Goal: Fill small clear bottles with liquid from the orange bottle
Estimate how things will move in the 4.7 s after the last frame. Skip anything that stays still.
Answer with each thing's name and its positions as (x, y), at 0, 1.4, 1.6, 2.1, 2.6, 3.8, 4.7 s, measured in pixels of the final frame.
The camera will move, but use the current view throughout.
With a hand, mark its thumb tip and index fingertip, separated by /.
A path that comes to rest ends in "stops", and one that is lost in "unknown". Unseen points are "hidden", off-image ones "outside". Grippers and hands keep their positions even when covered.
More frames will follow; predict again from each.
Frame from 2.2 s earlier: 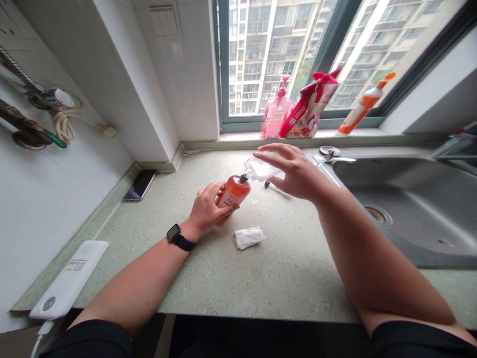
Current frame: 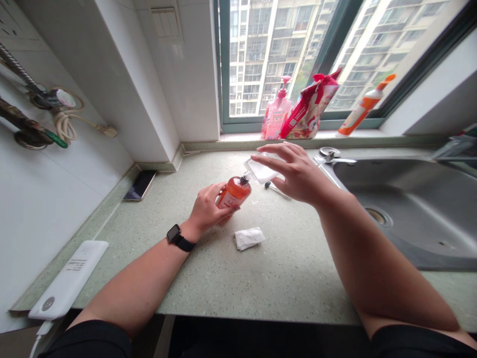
small clear square bottle: (261, 170) (258, 170) (257, 170) (256, 168) (255, 167) (248, 167) (239, 168)
right hand: (275, 174)/(249, 159) (272, 172)/(243, 160) (270, 172)/(243, 159) (267, 171)/(239, 159) (268, 169)/(237, 159) (262, 165)/(231, 161) (250, 166)/(220, 164)

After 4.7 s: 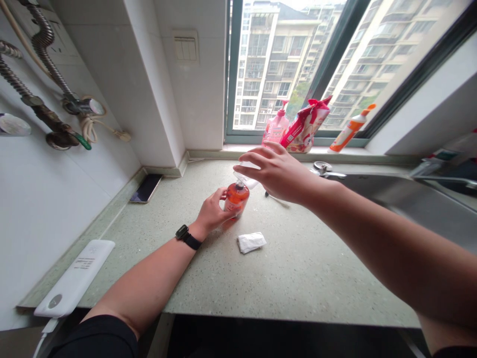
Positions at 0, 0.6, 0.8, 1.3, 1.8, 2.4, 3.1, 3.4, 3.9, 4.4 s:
orange bottle: (236, 200) (235, 200) (234, 199) (234, 199) (234, 199) (234, 199) (234, 199) (234, 199) (226, 192) (224, 188)
small clear square bottle: (247, 176) (241, 177) (240, 177) (238, 178) (238, 179) (238, 179) (256, 179) (262, 181) (254, 203) (257, 205)
left hand: (242, 210)/(232, 193) (240, 210)/(231, 192) (240, 209)/(230, 192) (239, 209)/(230, 192) (240, 210)/(230, 193) (239, 210)/(230, 192) (239, 209)/(230, 191) (238, 209)/(231, 191) (231, 202)/(220, 186) (231, 201)/(223, 187)
right hand: (257, 175)/(230, 172) (250, 173)/(225, 172) (248, 171)/(226, 171) (245, 172)/(225, 172) (241, 173)/(221, 174) (242, 174)/(221, 173) (262, 185)/(245, 167) (266, 190)/(257, 168) (254, 209)/(259, 191) (259, 209)/(259, 194)

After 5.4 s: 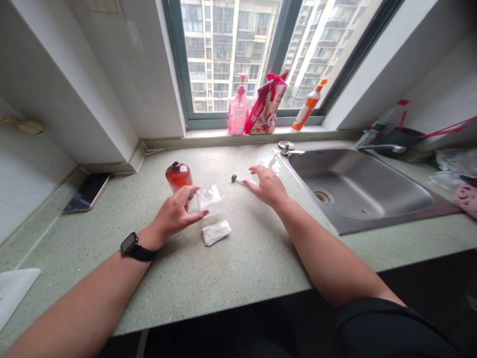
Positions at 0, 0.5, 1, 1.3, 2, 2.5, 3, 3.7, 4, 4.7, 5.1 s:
small clear square bottle: (209, 201) (210, 202) (210, 201) (210, 202) (211, 206) (217, 208) (216, 205) (213, 198) (214, 199) (219, 205) (219, 208)
white pump head with tube: (249, 183) (252, 180) (254, 169) (238, 182) (221, 198) (221, 197) (219, 195) (215, 193) (216, 194) (223, 202) (223, 205)
left hand: (206, 211)/(200, 192) (207, 212)/(202, 194) (208, 212)/(203, 192) (210, 214)/(204, 191) (215, 219)/(208, 192) (215, 220)/(213, 198) (213, 215)/(210, 195) (212, 212)/(204, 187) (212, 213)/(205, 187) (217, 221)/(212, 192) (215, 223)/(213, 195)
right hand: (244, 182)/(247, 173) (255, 185)/(251, 179) (254, 169)/(254, 167) (242, 182)/(240, 179) (224, 203)/(222, 191) (223, 200)/(220, 187) (225, 199)/(221, 186) (237, 199)/(231, 179) (236, 202)/(226, 183) (216, 208)/(220, 201) (219, 212)/(213, 202)

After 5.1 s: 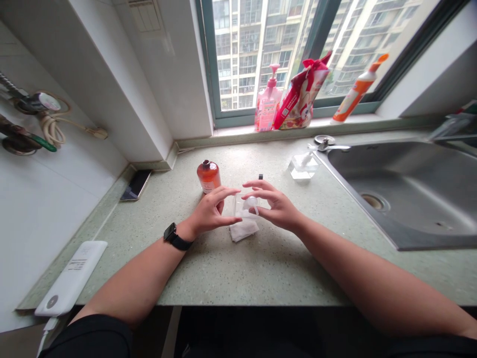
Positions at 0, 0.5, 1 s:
small clear square bottle: (247, 206) (246, 205) (164, 152)
white pump head with tube: (252, 203) (252, 203) (151, 146)
left hand: (243, 220)/(241, 192) (244, 222)/(240, 193) (171, 163)/(146, 155)
right hand: (247, 209)/(241, 199) (246, 211)/(245, 199) (256, 195)/(256, 174)

